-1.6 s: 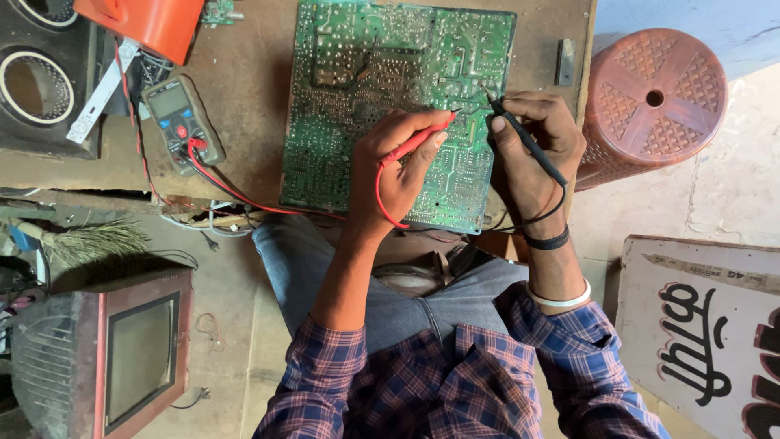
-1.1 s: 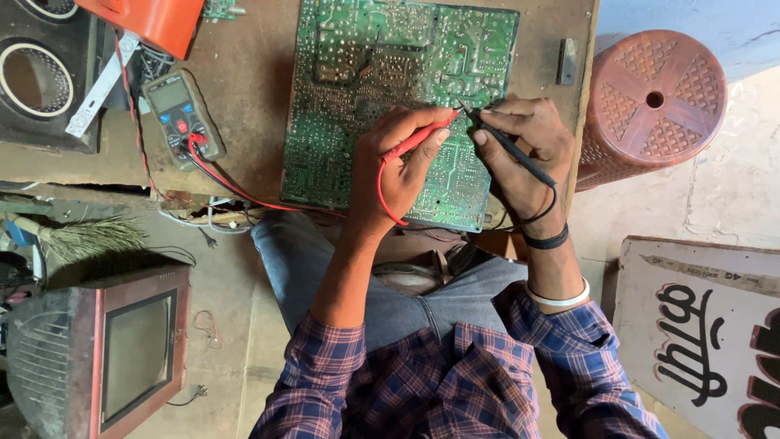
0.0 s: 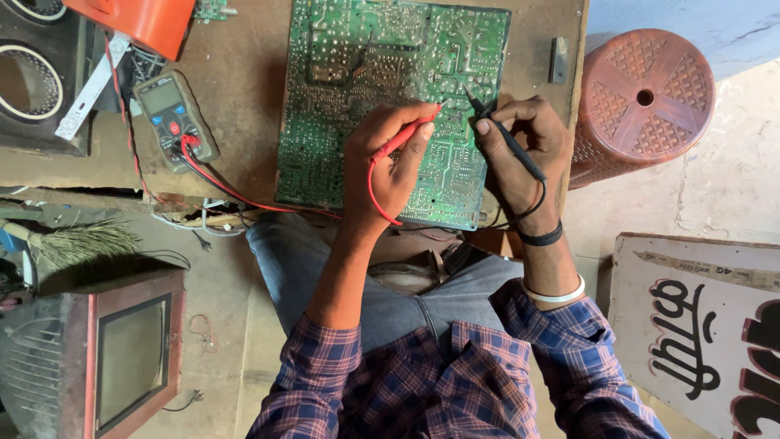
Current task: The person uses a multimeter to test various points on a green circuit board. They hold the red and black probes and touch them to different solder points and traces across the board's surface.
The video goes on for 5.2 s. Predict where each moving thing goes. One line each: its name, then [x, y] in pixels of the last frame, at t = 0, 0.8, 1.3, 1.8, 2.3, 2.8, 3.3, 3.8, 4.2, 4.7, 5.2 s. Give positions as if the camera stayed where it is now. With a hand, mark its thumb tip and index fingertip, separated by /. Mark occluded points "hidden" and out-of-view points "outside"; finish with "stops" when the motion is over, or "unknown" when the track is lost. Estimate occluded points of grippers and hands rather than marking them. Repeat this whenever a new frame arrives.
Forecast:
red multimeter probe: [405, 133] [403, 133] [403, 133] [405, 126] [406, 126] [405, 125] [401, 125] [389, 121] [388, 121] [389, 121] [386, 128]
black multimeter probe: [508, 140] [503, 146] [501, 157] [501, 155] [500, 152] [499, 150] [500, 152] [501, 148] [501, 149] [502, 149] [501, 155]
left hand: [429, 125]/[432, 108] [428, 125]/[429, 107] [427, 125]/[429, 107] [425, 120]/[425, 96] [425, 121]/[428, 97] [424, 119]/[426, 96] [420, 118]/[422, 95] [405, 109]/[407, 88] [406, 108]/[408, 87] [406, 108]/[408, 87] [406, 120]/[408, 101]
right hand: [481, 123]/[496, 122] [482, 134]/[491, 126] [476, 142]/[485, 134] [477, 139]/[486, 131] [479, 135]/[487, 129] [478, 134]/[485, 129] [479, 134]/[486, 128] [478, 130]/[488, 128] [479, 129]/[488, 128] [479, 129]/[488, 128] [477, 143]/[478, 136]

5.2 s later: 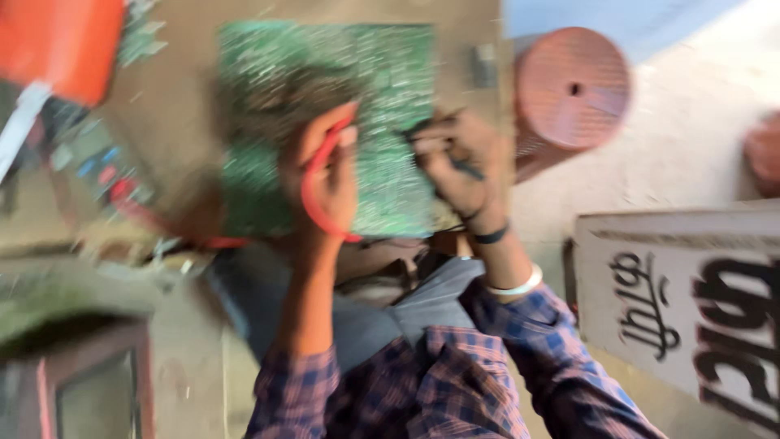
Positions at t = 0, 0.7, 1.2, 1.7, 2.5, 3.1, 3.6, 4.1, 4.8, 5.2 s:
black multimeter probe: [448, 155] [448, 144] [450, 147] [455, 147] [454, 146] [447, 144] [450, 148] [464, 142] [471, 150] [472, 149]
left hand: [349, 131]/[349, 112] [351, 129]/[340, 111] [354, 121]/[346, 100] [362, 120]/[360, 100] [352, 119]/[351, 96] stops
right hand: [424, 146]/[424, 139] [429, 144]/[430, 134] [433, 141]/[430, 131] [434, 134]/[433, 129] [428, 130]/[432, 123] [425, 132]/[436, 126] [423, 136]/[436, 133] [446, 116]/[448, 118] [451, 130]/[439, 123] [454, 130]/[439, 124]

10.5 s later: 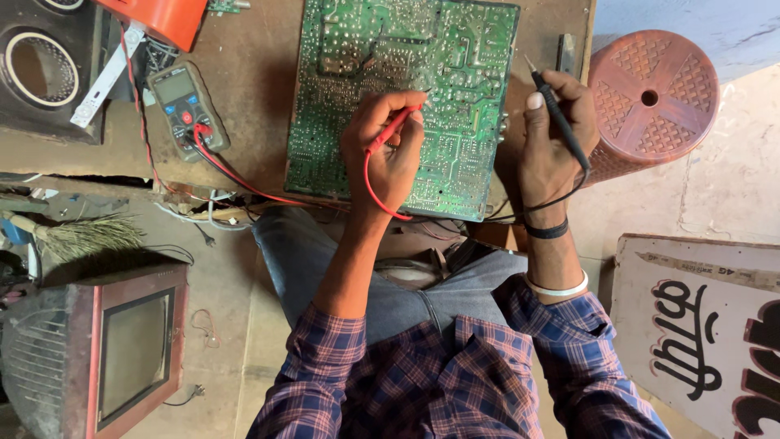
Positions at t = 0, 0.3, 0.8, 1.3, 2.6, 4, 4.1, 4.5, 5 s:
black multimeter probe: [558, 117] [559, 152] [562, 196] [571, 168] [576, 177] [556, 203] [555, 206] [557, 201] [551, 200]
right hand: [535, 98]/[544, 85] [530, 126]/[534, 118] [519, 178]/[519, 174] [524, 158]/[522, 159] [535, 169]/[526, 167] [500, 180]/[509, 176] stops

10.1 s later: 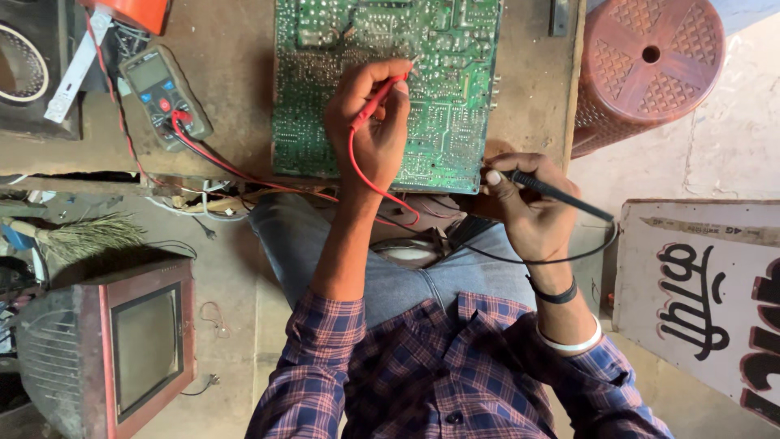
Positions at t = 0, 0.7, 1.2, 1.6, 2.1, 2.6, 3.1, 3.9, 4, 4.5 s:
black multimeter probe: [555, 194] [572, 147] [573, 143] [568, 155] [566, 143] [568, 129] [567, 142] [566, 141] [565, 153] [566, 163]
right hand: [490, 172]/[500, 167] [496, 139]/[506, 138] [494, 139]/[508, 136] [493, 148]/[506, 146] [492, 135]/[505, 136] [492, 126]/[506, 125] [495, 133]/[505, 130] [492, 138]/[503, 137] [490, 151]/[501, 151] [489, 156]/[503, 158]

